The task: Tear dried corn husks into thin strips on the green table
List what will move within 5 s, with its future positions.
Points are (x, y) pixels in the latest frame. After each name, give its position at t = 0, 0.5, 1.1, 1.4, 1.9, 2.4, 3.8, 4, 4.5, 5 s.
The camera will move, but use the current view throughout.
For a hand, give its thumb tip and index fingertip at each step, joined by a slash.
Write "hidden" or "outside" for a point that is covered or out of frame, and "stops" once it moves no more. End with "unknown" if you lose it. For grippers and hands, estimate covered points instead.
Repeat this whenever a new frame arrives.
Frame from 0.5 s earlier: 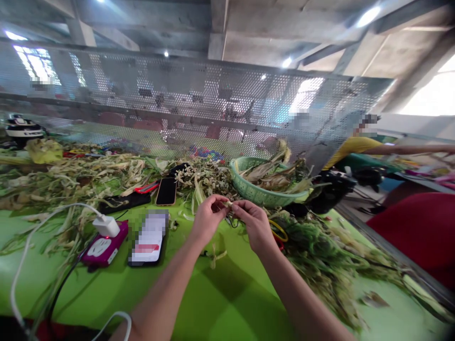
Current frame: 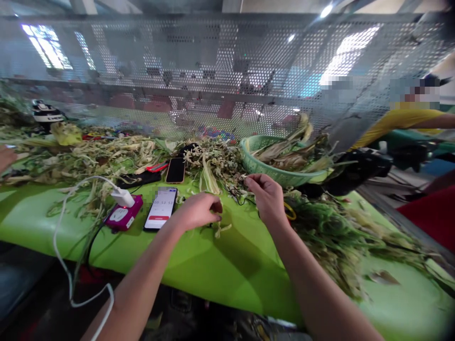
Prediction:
small pale corn husk piece: (244, 178) (243, 178) (235, 179) (238, 177) (238, 176) (236, 180) (232, 180) (233, 180) (233, 180) (225, 179)
knotted thin corn husk strip: (220, 229) (226, 235) (227, 188) (230, 185) (230, 184) (227, 187) (225, 188) (227, 188) (226, 187) (219, 188)
left hand: (220, 217)/(221, 213) (220, 238)/(226, 231) (237, 193)/(232, 185) (240, 187)/(237, 183) (241, 185)/(236, 183) (238, 188)/(235, 186) (230, 185)/(229, 187) (233, 186)/(233, 187) (234, 187)/(232, 187) (228, 183)/(223, 181)
right hand: (247, 179)/(246, 180) (245, 181)/(244, 181) (244, 183)/(241, 184) (242, 183)/(239, 185) (242, 181)/(244, 183) (237, 185)/(241, 188) (236, 189)/(234, 187) (239, 186)/(237, 186) (236, 185)/(236, 181) (235, 184)/(234, 182)

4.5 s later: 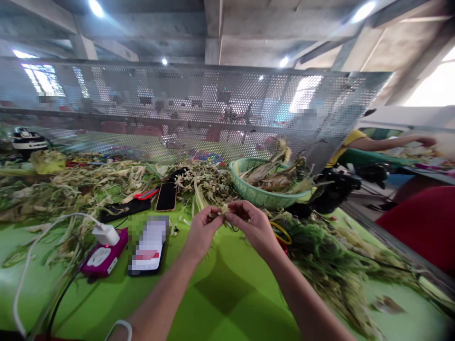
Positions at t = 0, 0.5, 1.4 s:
small pale corn husk piece: (225, 208) (216, 207) (212, 207)
knotted thin corn husk strip: (218, 217) (211, 218) (209, 222)
left hand: (226, 216)/(224, 216) (220, 212)/(215, 209) (214, 212)/(210, 213)
right hand: (228, 214)/(228, 209) (227, 213)/(226, 209) (219, 225)/(219, 230)

